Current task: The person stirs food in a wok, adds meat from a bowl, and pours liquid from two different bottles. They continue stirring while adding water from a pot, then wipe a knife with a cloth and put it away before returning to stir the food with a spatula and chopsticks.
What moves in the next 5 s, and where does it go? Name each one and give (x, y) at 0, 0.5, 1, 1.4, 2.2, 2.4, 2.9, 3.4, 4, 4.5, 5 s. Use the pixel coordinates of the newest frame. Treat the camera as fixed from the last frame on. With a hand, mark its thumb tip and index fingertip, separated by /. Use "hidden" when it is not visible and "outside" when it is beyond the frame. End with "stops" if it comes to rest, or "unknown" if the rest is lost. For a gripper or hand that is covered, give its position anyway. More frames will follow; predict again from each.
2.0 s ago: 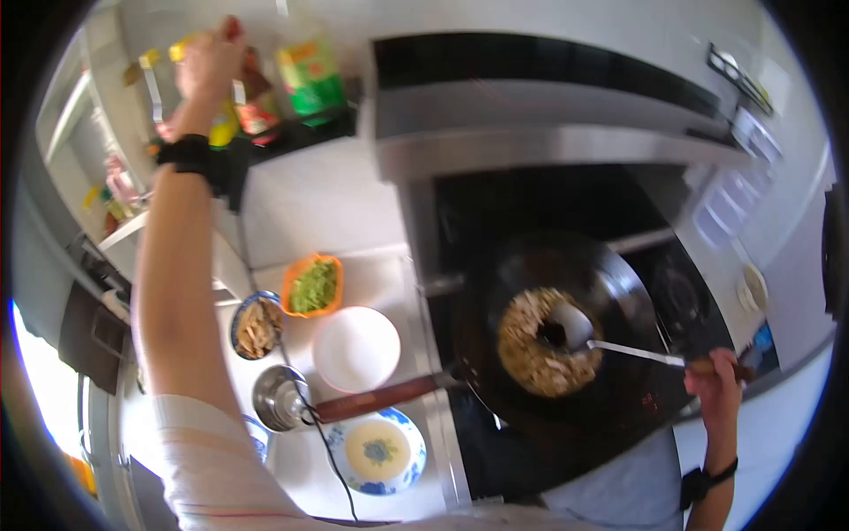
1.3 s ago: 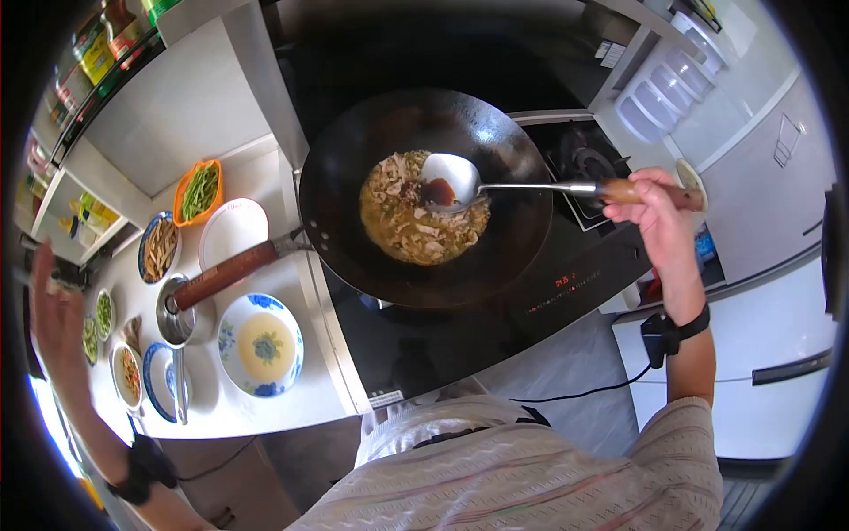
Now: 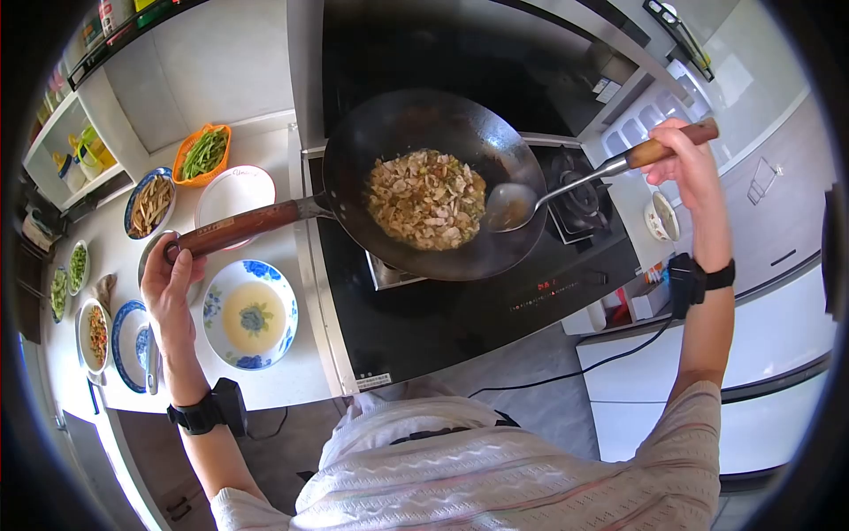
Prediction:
metal spatula with wooden handle: (604, 169) (527, 148) (581, 146) (522, 128) (599, 135) (548, 152) (552, 153) (571, 159) (542, 152) (503, 137) (547, 171)
right hand: (657, 129)/(650, 132) (586, 144)/(580, 139) (639, 138)/(632, 134) (569, 144)/(567, 133) (649, 90)/(641, 90) (606, 121)/(597, 121) (634, 152)/(626, 142) (622, 117)/(615, 122) (625, 140)/(617, 131) (563, 158)/(561, 150) (633, 160)/(623, 144)

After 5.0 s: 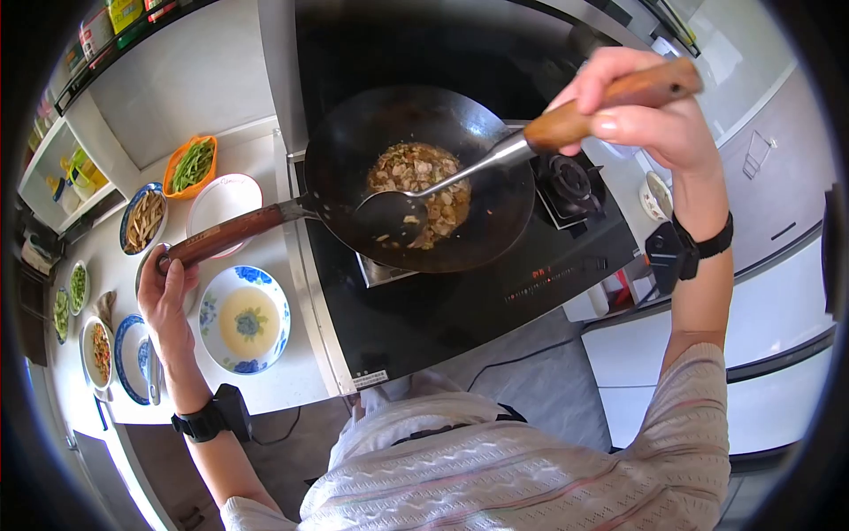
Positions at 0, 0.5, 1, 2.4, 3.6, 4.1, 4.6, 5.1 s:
metal spatula with wooden handle: (511, 149) (474, 103) (588, 108) (519, 159) (477, 112) (519, 144) (536, 132) (515, 124)
right hand: (602, 129)/(591, 113) (530, 59)/(516, 55) (619, 58)/(618, 60) (601, 146)/(596, 139) (533, 68)/(522, 66) (594, 84)/(579, 77) (590, 92)/(584, 94) (593, 100)/(584, 98)

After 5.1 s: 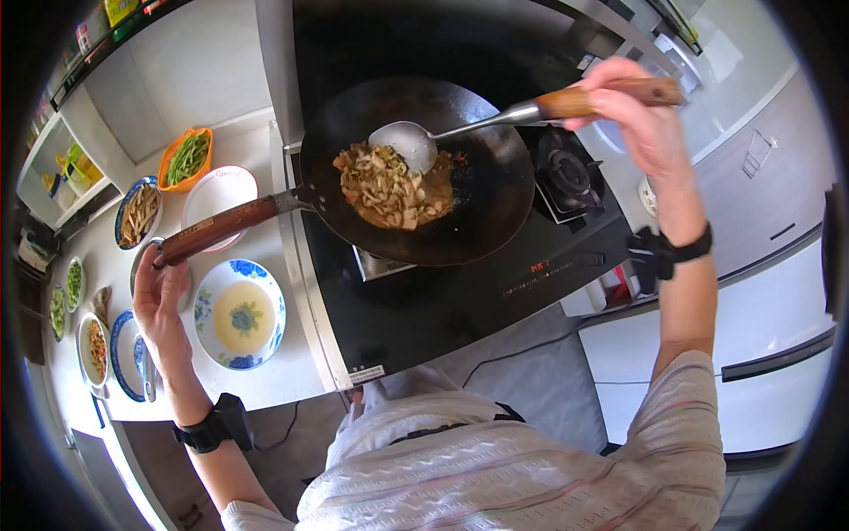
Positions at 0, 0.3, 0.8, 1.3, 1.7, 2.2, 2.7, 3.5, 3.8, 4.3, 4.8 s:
metal spatula with wooden handle: (517, 114) (546, 115) (519, 90) (483, 94) (456, 88) (542, 119) (549, 113) (532, 186) (554, 190) (560, 180) (533, 188)
left hand: (169, 270)/(156, 245) (170, 271)/(156, 245) (171, 275)/(156, 249) (172, 274)/(156, 249) (173, 273)/(157, 248) (174, 277)/(157, 251) (173, 292)/(157, 263) (173, 286)/(156, 258) (175, 285)/(157, 256) (175, 285)/(157, 255) (174, 279)/(155, 247)
right hand: (598, 92)/(589, 89) (613, 93)/(605, 91) (572, 88)/(565, 82) (577, 50)/(563, 44) (521, 38)/(512, 35) (603, 83)/(594, 80) (615, 95)/(607, 91) (601, 181)/(592, 177) (632, 185)/(622, 181) (637, 181)/(629, 174) (610, 190)/(604, 184)

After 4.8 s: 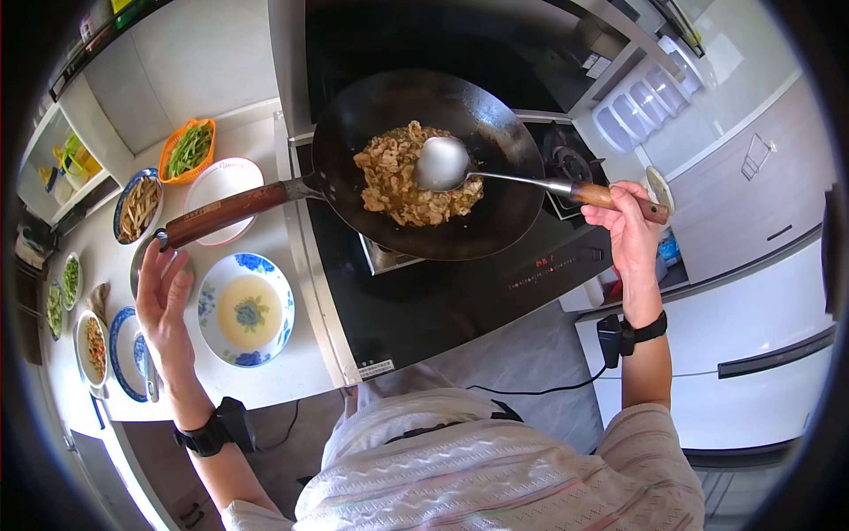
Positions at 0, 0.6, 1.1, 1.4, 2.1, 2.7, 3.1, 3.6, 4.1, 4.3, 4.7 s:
metal spatula with wooden handle: (547, 185) (430, 232) (396, 254) (360, 239) stops
cleaver with black handle: hidden (77, 376) (77, 376) (77, 373) (65, 378) (58, 341) (69, 418) (94, 460) (87, 446) (49, 374) hidden
white cloth: hidden hidden (97, 389) (97, 389) (87, 382) (79, 375) hidden hidden hidden hidden (63, 410)
left hand: (180, 274)/(160, 241) (149, 386)/(140, 367) (104, 457)/(99, 449) (100, 425)/(92, 418) (92, 423)/(87, 418) (90, 388)/(85, 378) unknown
right hand: (621, 189)/(614, 183) (460, 300)/(453, 292) (457, 296)/(422, 279) (388, 309)/(395, 268) (86, 429)/(85, 412) (59, 381)/(65, 383) (82, 446)/(83, 445) unknown

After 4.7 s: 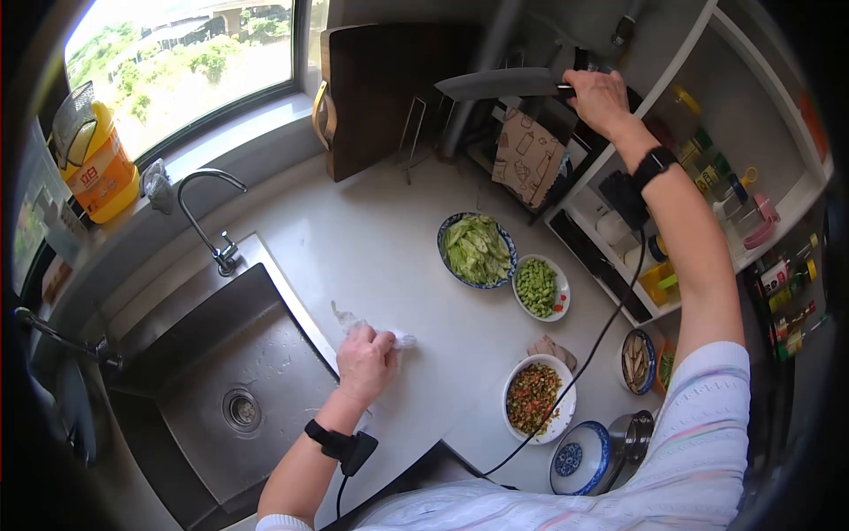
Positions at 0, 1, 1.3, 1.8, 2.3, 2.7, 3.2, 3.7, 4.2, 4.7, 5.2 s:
white cloth: (374, 335) (375, 333) (377, 331) (376, 331) (377, 331) (377, 332) (381, 336) (421, 368) stops
pair of black chopsticks: hidden hidden hidden hidden hidden (623, 75) (659, 286) outside outside outside (699, 511)
left hand: (388, 349)/(391, 341) (391, 345)/(389, 337) (393, 345)/(391, 334) (393, 346)/(392, 334) (393, 346)/(392, 335) (394, 345)/(392, 334) (393, 347)/(392, 339) (514, 504)/(517, 489) outside outside outside
right hand: (570, 99)/(570, 89) (473, 39)/(477, 33) (455, 68)/(445, 64) (607, 111)/(603, 117) (600, 104)/(595, 109) (609, 96)/(606, 99) (756, 186)/(748, 198) outside outside unknown

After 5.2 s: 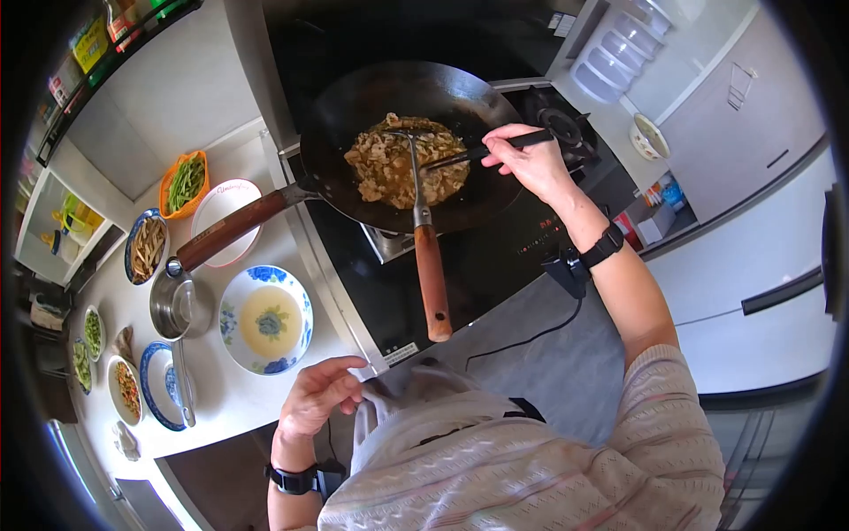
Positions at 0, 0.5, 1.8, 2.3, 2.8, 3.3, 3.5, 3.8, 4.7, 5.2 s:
metal spatula with wooden handle: (422, 219) (422, 219) (422, 219) (422, 219) (426, 216) (517, 97) (472, 93) (516, 118) (513, 122) (522, 118)
pair of black chopsticks: (488, 150) (521, 148) (289, 322) (269, 331) stops
small steel pot with long handle: (180, 304) (180, 304) (180, 304) (179, 299) (179, 306) (134, 328) (116, 321) (102, 267) (340, 108) (279, 104)
left hand: (358, 382)/(367, 369) (355, 363)/(361, 351) (179, 393)/(171, 379) (187, 375)/(195, 368) (188, 382)/(194, 372) (158, 425)/(162, 406) (138, 427)/(142, 408) (106, 407)/(116, 380) (339, 191)/(342, 197) (263, 186)/(279, 187)
right hand: (490, 143)/(486, 141) (546, 132)/(540, 134) (281, 365)/(268, 357) (277, 380)/(258, 369) (449, 286)/(423, 256) (550, 86)/(545, 82) (531, 65)/(519, 66) (564, 91)/(555, 97) (581, 92)/(563, 102) (583, 92)/(570, 97)

